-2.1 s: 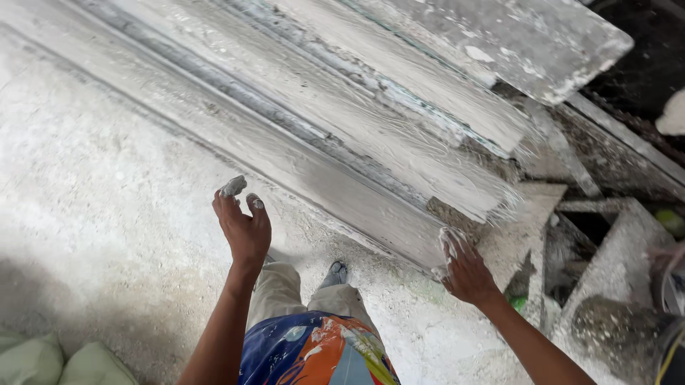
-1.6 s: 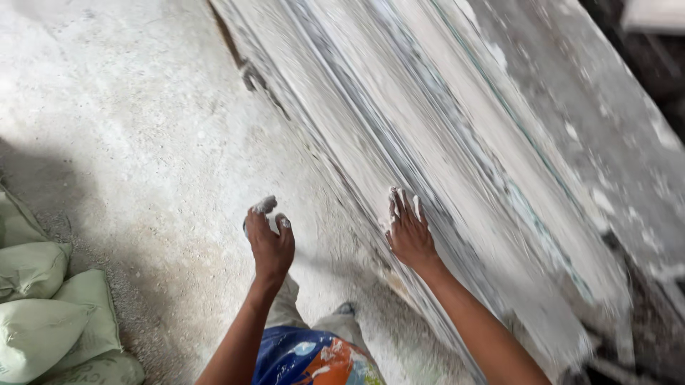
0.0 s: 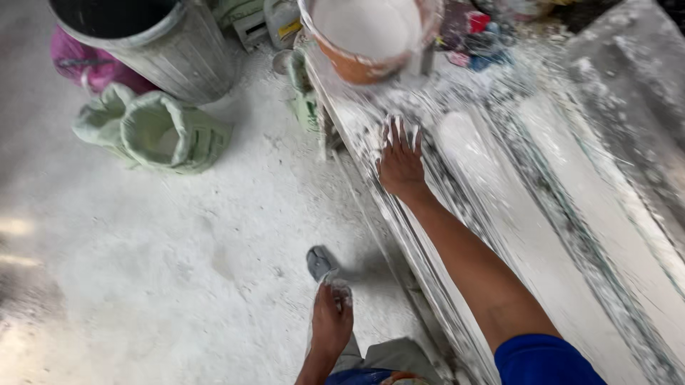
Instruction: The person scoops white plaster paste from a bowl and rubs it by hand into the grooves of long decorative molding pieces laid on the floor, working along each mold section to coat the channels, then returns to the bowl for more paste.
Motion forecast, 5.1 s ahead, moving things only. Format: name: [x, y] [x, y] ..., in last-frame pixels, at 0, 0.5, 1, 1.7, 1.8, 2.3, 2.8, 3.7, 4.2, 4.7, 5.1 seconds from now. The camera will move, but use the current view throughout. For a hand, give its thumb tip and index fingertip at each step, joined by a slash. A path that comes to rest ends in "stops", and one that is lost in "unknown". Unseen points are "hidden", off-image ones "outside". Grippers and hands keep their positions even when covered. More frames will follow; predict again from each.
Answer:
left hand: [346, 299]/[336, 282] [386, 172]/[392, 157] [443, 136]/[450, 137] [437, 127]/[447, 134] [442, 140]/[446, 146] [522, 283]/[540, 291] outside outside outside [558, 371]/[564, 378] outside
right hand: [379, 161]/[386, 136] [518, 117]/[519, 120] [518, 225]/[510, 223] [448, 172]/[475, 171] [463, 209]/[495, 212] [524, 331]/[557, 343] outside outside outside outside outside

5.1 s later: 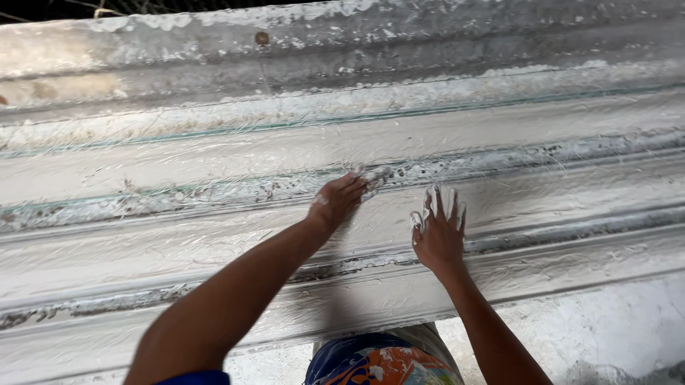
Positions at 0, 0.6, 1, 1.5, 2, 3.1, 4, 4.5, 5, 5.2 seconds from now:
clump of plaster-soaked fibers: hidden hidden hidden hidden hidden outside outside [647, 157] hidden hidden
left hand: [336, 210]/[360, 198] [431, 199]/[457, 184] [483, 191]/[503, 179] [572, 182]/[594, 168] [613, 175]/[621, 167] outside outside [518, 188]/[516, 178] [481, 193]/[466, 182] [474, 203]/[458, 193]
right hand: [426, 221]/[439, 195] [472, 213]/[497, 189] [522, 204]/[546, 179] [626, 193]/[654, 174] outside outside outside [644, 174]/[632, 158] [618, 198]/[608, 166] [534, 210]/[522, 178]

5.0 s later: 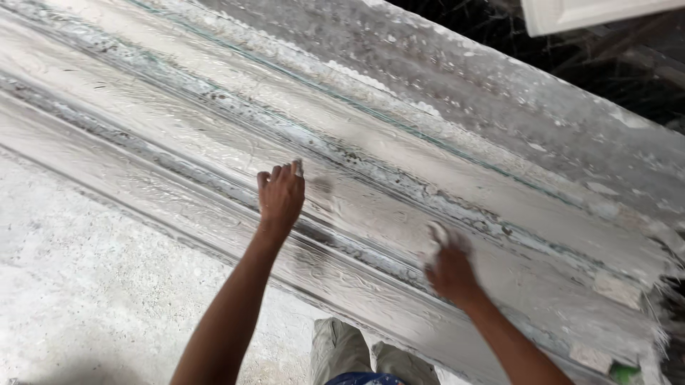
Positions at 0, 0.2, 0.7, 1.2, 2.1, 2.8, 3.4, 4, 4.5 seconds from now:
left hand: [297, 175]/[294, 161] [276, 172]/[269, 157] [308, 192]/[303, 177] [447, 253]/[449, 232] [586, 338]/[602, 312] [566, 306]/[558, 308] [590, 341]/[576, 317] [549, 349]/[532, 334] [445, 284]/[429, 271]
right hand: [426, 262]/[432, 228] [333, 218]/[342, 187] [368, 232]/[384, 205] [540, 308]/[546, 295] [573, 307]/[569, 301] [584, 326]/[589, 301] [571, 317]/[576, 304] [553, 331]/[548, 289] [475, 283]/[469, 244]

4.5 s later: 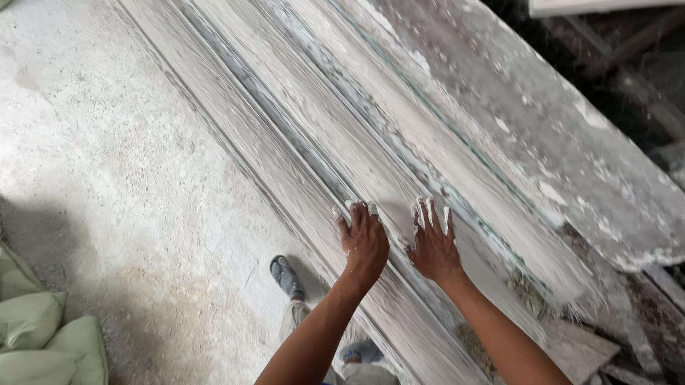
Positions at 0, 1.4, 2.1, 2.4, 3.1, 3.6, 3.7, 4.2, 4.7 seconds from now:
left hand: [379, 234]/[371, 219] outside outside outside outside outside outside outside [319, 33]/[334, 40]
right hand: [408, 248]/[417, 210] outside outside outside outside outside outside outside [257, 30]/[283, 26]

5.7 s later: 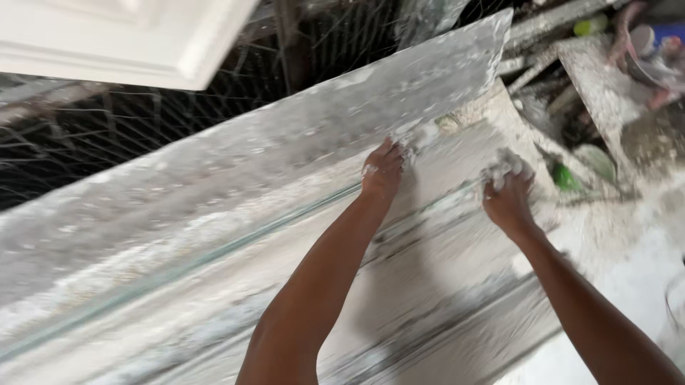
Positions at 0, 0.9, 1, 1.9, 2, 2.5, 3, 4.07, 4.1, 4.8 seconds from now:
clump of plaster-soaked fibers: hidden [475, 124] [452, 149] [462, 148] [460, 145] [450, 156] hidden hidden hidden hidden
left hand: [392, 178]/[398, 163] [497, 171]/[480, 153] [489, 182]/[473, 168] [414, 177]/[398, 176] [444, 173]/[427, 156] [489, 182]/[475, 183] [452, 202]/[451, 210] [350, 241]/[338, 243] [345, 243]/[334, 245] [298, 280]/[282, 276]
right hand: [488, 185]/[490, 175] [475, 127]/[465, 120] [455, 144]/[445, 145] [461, 162]/[446, 148] [454, 163]/[443, 149] [447, 162]/[442, 151] [463, 161]/[450, 149] [324, 221]/[295, 217] [321, 222]/[293, 218] [256, 254]/[229, 249]

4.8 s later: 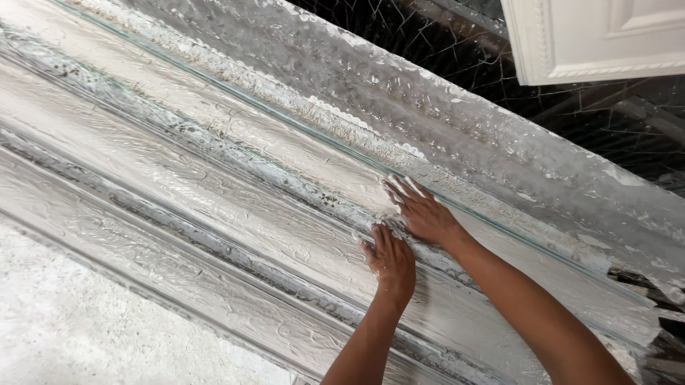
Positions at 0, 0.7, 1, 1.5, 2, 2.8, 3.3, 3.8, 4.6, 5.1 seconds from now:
left hand: [401, 253]/[391, 240] [340, 208]/[333, 206] [276, 168]/[271, 164] [167, 109]/[163, 102] [44, 46]/[45, 49] outside outside outside [188, 217]/[180, 197] [415, 304]/[400, 284]
right hand: [401, 211]/[389, 189] [333, 187]/[328, 158] [277, 146]/[272, 126] [161, 89]/[151, 61] [43, 26]/outside outside outside [128, 77]/[139, 49] [375, 195]/[388, 168] [525, 277]/[534, 256]

